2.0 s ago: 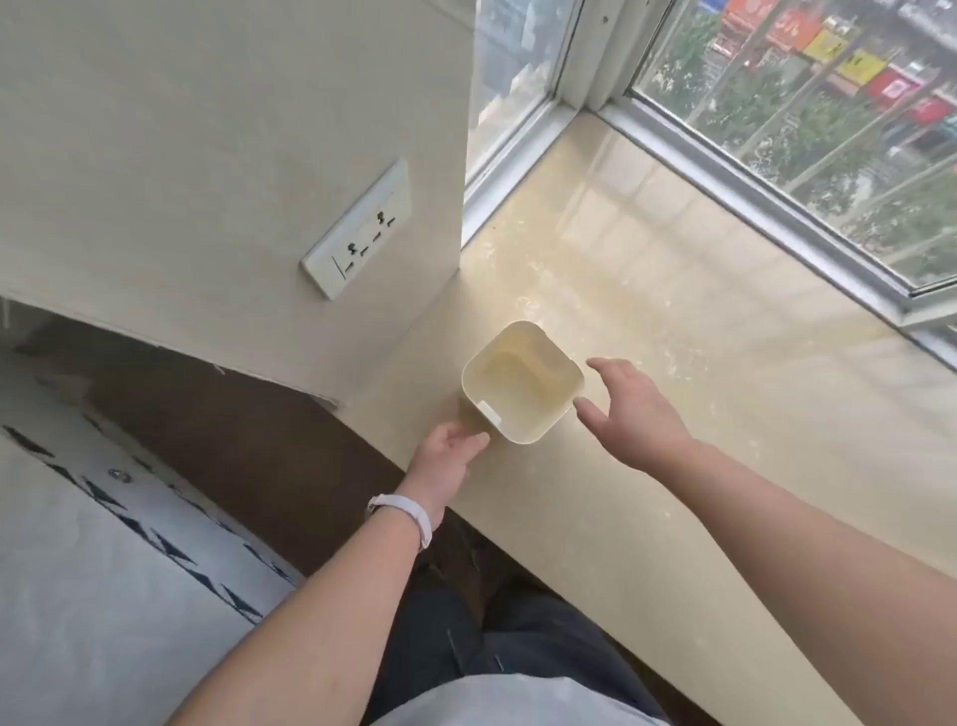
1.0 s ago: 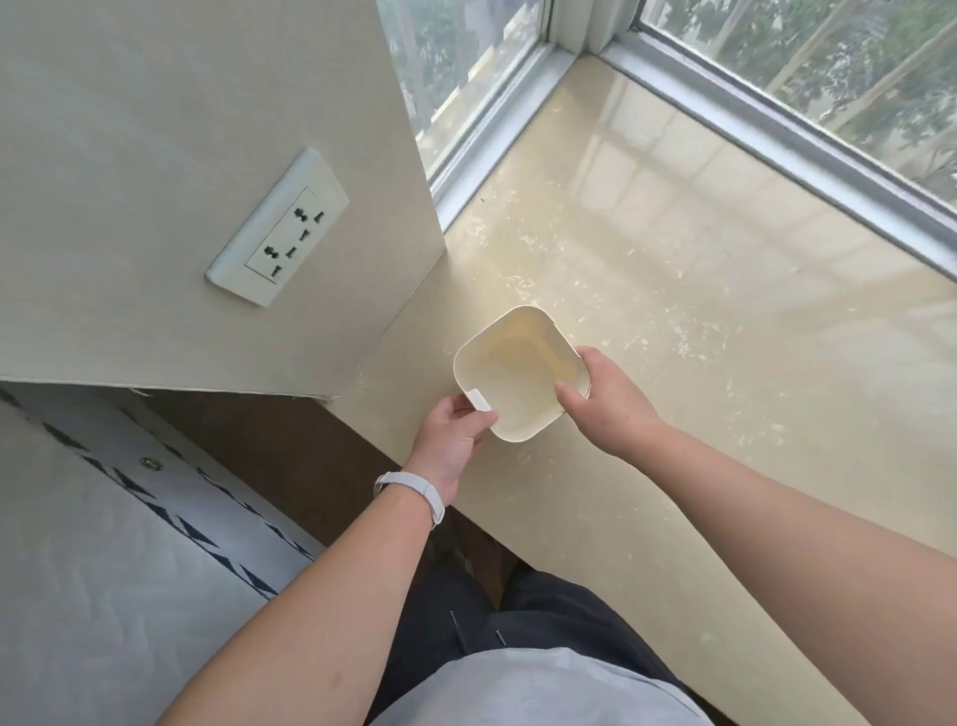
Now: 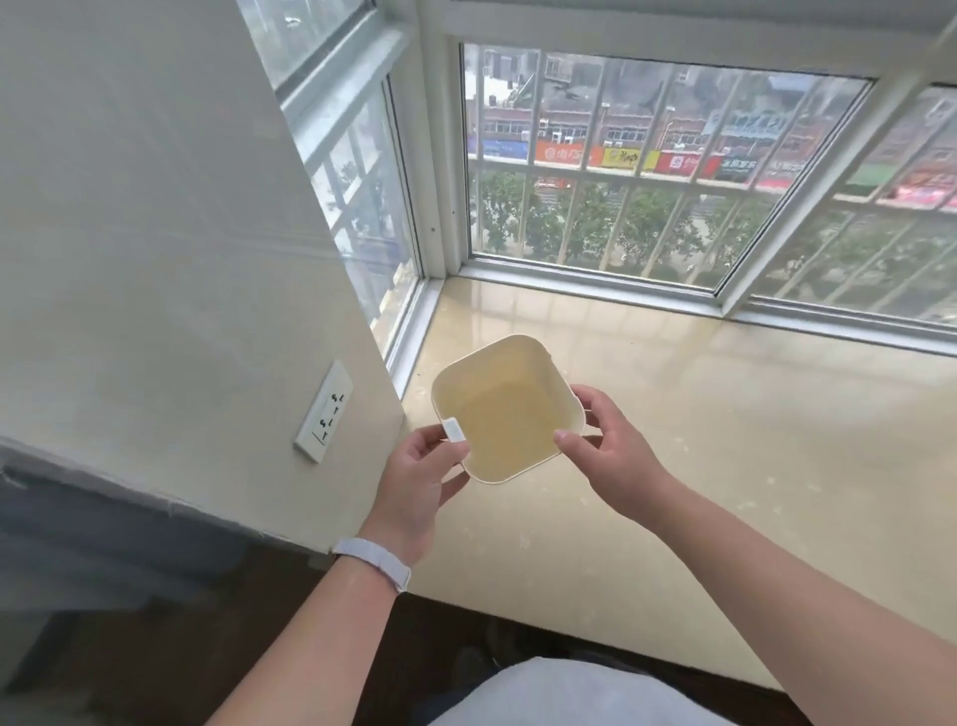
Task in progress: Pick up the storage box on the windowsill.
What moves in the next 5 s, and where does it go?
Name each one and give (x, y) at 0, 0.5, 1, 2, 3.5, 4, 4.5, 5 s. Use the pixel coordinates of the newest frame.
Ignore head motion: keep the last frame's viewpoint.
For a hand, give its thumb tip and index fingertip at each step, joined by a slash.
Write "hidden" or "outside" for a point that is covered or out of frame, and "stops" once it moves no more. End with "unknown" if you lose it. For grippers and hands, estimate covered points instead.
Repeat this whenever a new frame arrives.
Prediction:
cream plastic storage box: (507, 409) (565, 448) (767, 504) outside hidden hidden hidden hidden
left hand: (465, 449)/(465, 433) (508, 472)/(512, 455) (677, 504)/(678, 489) outside outside unknown
right hand: (555, 432)/(555, 392) (615, 499)/(628, 447) (819, 571)/(862, 536) unknown

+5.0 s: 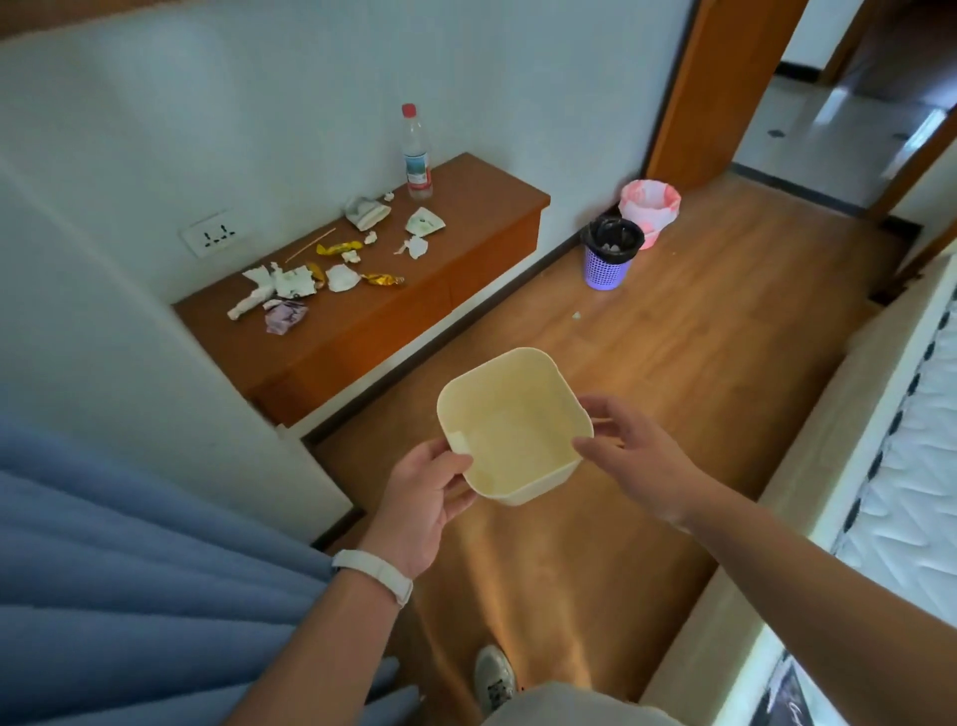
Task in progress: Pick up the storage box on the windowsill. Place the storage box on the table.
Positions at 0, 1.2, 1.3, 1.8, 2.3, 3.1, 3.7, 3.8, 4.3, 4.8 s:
cream plastic storage box: (514, 425) (517, 229) (518, 220) (469, 183) (394, 162) (378, 133) (378, 153) (378, 153) (381, 146) (375, 140)
small red-capped plastic bottle: (416, 154) (416, 154) (416, 154) (416, 154) (416, 154) (416, 154) (414, 161) (414, 160) (398, 89) (390, 98)
left hand: (467, 455)/(472, 440) (484, 255)/(488, 249) (488, 246)/(490, 243) (442, 210)/(447, 206) (370, 190)/(374, 185) (368, 158)/(363, 164) (374, 163)/(368, 169) (374, 164)/(370, 169) (380, 155)/(375, 163) (372, 140)/(362, 156)
right hand: (574, 438)/(565, 401) (559, 225)/(550, 206) (557, 215)/(549, 197) (502, 177)/(495, 159) (421, 150)/(415, 140) (410, 116)/(399, 112) (409, 119)/(400, 110) (409, 117)/(401, 110) (420, 38)/(420, 23) (413, 41)/(408, 29)

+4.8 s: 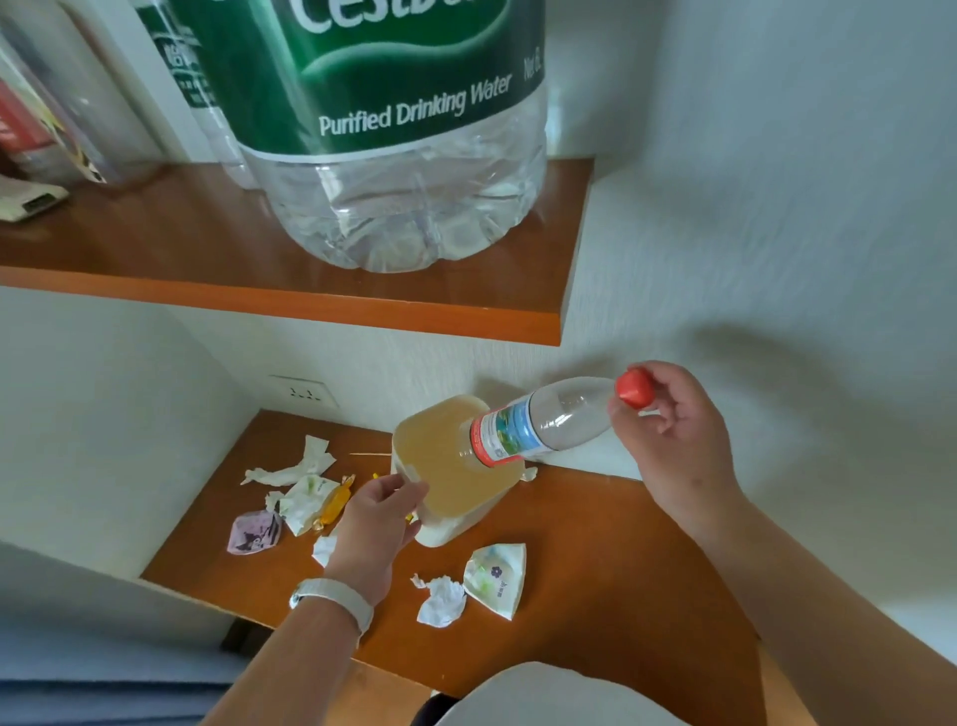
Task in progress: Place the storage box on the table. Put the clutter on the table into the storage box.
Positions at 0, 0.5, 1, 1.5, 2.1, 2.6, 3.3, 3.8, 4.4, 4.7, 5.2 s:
cream plastic storage box: (453, 469) (462, 451) (422, 448) (354, 475) (341, 495) (355, 480) (367, 517) (356, 502) (355, 495) stops
small red-capped plastic bottle: (550, 418) (502, 468) (467, 464) (411, 487) (405, 519) (413, 498) (408, 539) (404, 525) (414, 536) (418, 536) (423, 527)
flattened white paper cup with flower print: (496, 578) (496, 578) (496, 578) (496, 578) (485, 583) (501, 554) (372, 463) (344, 498) (343, 490) stops
left hand: (422, 480)/(413, 475) (437, 473)/(429, 461) (402, 467)/(392, 456) (324, 494)/(320, 489) (302, 519)/(301, 511) (317, 500)/(317, 495) (322, 529)/(325, 520) (309, 519)/(309, 513) (307, 512)/(309, 508) (308, 514)/(309, 507) (315, 511)/(318, 506)
right hand: (608, 403)/(621, 375) (522, 460)/(529, 424) (474, 457)/(486, 418) (453, 517)/(467, 470) (493, 586)/(496, 546) (511, 541)/(511, 533) (392, 452)/(385, 440) (421, 442)/(417, 449) (480, 505)/(477, 466) (486, 498)/(476, 468) (487, 473)/(489, 476)

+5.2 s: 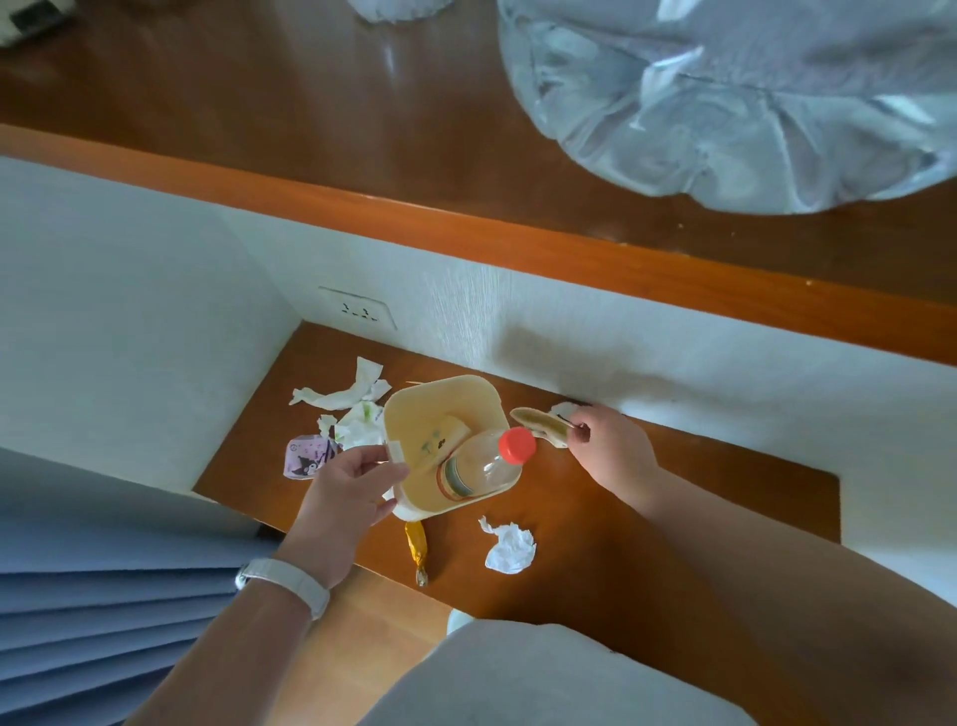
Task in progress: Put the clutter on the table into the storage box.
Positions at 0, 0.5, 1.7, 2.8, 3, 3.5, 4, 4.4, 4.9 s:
cream plastic storage box: (449, 446) (449, 448) (451, 451) (467, 457) (466, 462) (458, 460) (437, 463) (419, 465) (429, 461)
small red-capped plastic bottle: (483, 464) (477, 469) (487, 469) (497, 477) (500, 484) (494, 487) (475, 480) (459, 485) (469, 483)
flattened white paper cup with flower print: (437, 442) (435, 444) (455, 449) (477, 454) (473, 460) (462, 461) (444, 457) (428, 455) (438, 452)
flattened gray paper cup: (541, 427) (525, 376) (439, 440) (467, 445) (461, 455) (441, 458) (420, 454) (406, 450) (418, 443)
small white paper scrap: (564, 410) (564, 410) (564, 410) (573, 414) (569, 399) (506, 410) hidden hidden hidden
tiny white paper wad: (597, 430) (597, 430) (597, 430) (597, 430) (597, 430) (597, 430) (597, 430) (597, 430) (553, 437)
left hand: (401, 462)/(401, 454) (401, 459)/(397, 451) (401, 464)/(400, 454) (416, 476)/(416, 464) (415, 479)/(413, 466) (406, 473)/(405, 458) (385, 479)/(386, 467) (365, 486)/(369, 475) (378, 484)/(380, 473)
right hand: (574, 425)/(572, 427) (570, 380)/(566, 381) (580, 428)/(578, 416) (586, 430)/(583, 420) (559, 401)/(555, 392) (490, 426)/(495, 403) (547, 422)/(546, 411) (562, 440)/(557, 405) (578, 443)/(571, 439)

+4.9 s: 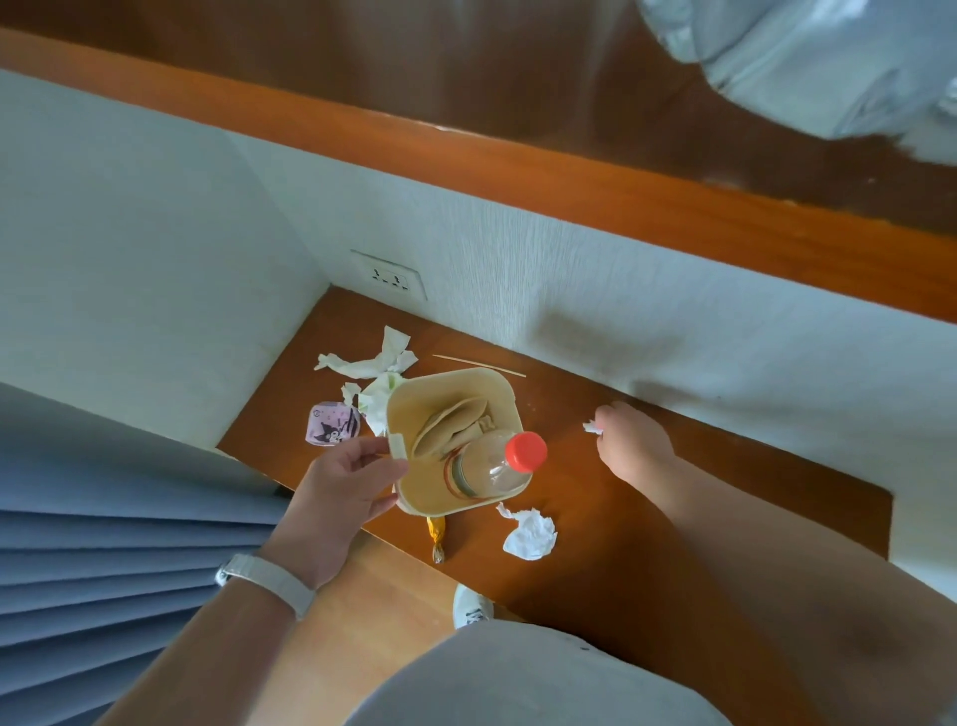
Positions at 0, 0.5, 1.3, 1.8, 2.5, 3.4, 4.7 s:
cream plastic storage box: (456, 442) (459, 442) (423, 439) (407, 450) (399, 457) (357, 466) (286, 517)
small red-capped plastic bottle: (492, 464) (491, 468) (435, 477) (459, 463) (446, 465) (437, 465) (354, 509)
flattened white paper cup with flower print: (467, 433) (468, 435) (431, 435) (417, 441) (411, 446) hidden (294, 504)
flattened gray paper cup: (449, 424) (450, 424) (413, 424) (396, 433) (387, 442) (354, 459) (271, 508)
crumpled white tissue with twisted tail: (528, 534) (528, 534) (528, 534) (522, 535) (519, 516) hidden hidden
left hand: (402, 461)/(404, 449) (408, 455)/(407, 442) (371, 452)/(376, 439) (361, 466)/(364, 455) (348, 483)/(350, 472) (335, 505)/(332, 501) (243, 551)/(243, 542)
right hand: (609, 433)/(602, 428) (557, 376)/(548, 376) (457, 402)/(453, 402) (527, 541)/(514, 502) (529, 520)/(518, 512) (364, 542)/(347, 525) (446, 524)/(438, 514)

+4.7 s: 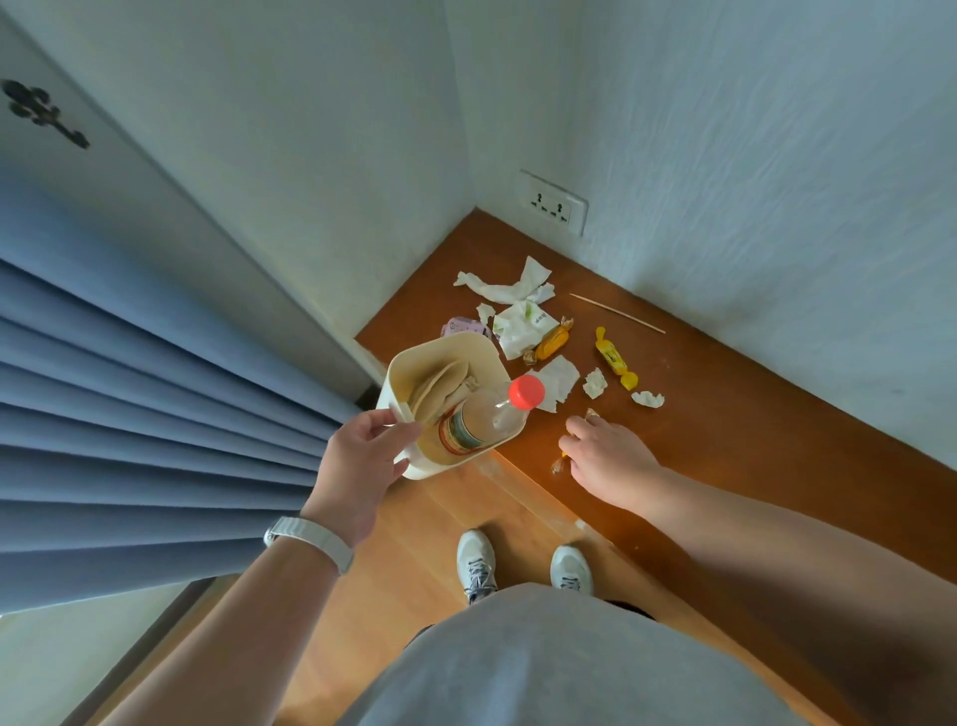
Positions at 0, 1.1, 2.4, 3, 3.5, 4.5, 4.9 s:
cream plastic storage box: (450, 403) (503, 361) (505, 338) (506, 338) (498, 329) (473, 352) (468, 365)
small red-capped plastic bottle: (484, 418) (583, 376) (529, 365) (548, 354) (585, 343) (504, 371) (497, 382)
flattened gray paper cup: (438, 391) (498, 357) (497, 324) (499, 323) (494, 322) (463, 341) (458, 353)
gold-wrapped candy: (565, 455) (512, 405) (491, 389) (492, 389) (482, 394) (463, 402) (459, 416)
small curled white paper scrap: (648, 400) (648, 400) hidden (592, 398) hidden hidden hidden
left hand: (414, 421)/(408, 415) (472, 389)/(469, 385) (470, 348)/(465, 348) (471, 350)/(464, 347) (471, 356)/(459, 353) (440, 368)/(437, 372) (437, 386)/(437, 387)
right hand: (572, 452)/(562, 442) (500, 414)/(507, 398) (654, 423)/(641, 414) (583, 407)/(581, 394) (487, 389)/(485, 378) (608, 384)/(603, 354) (623, 381)/(608, 351)

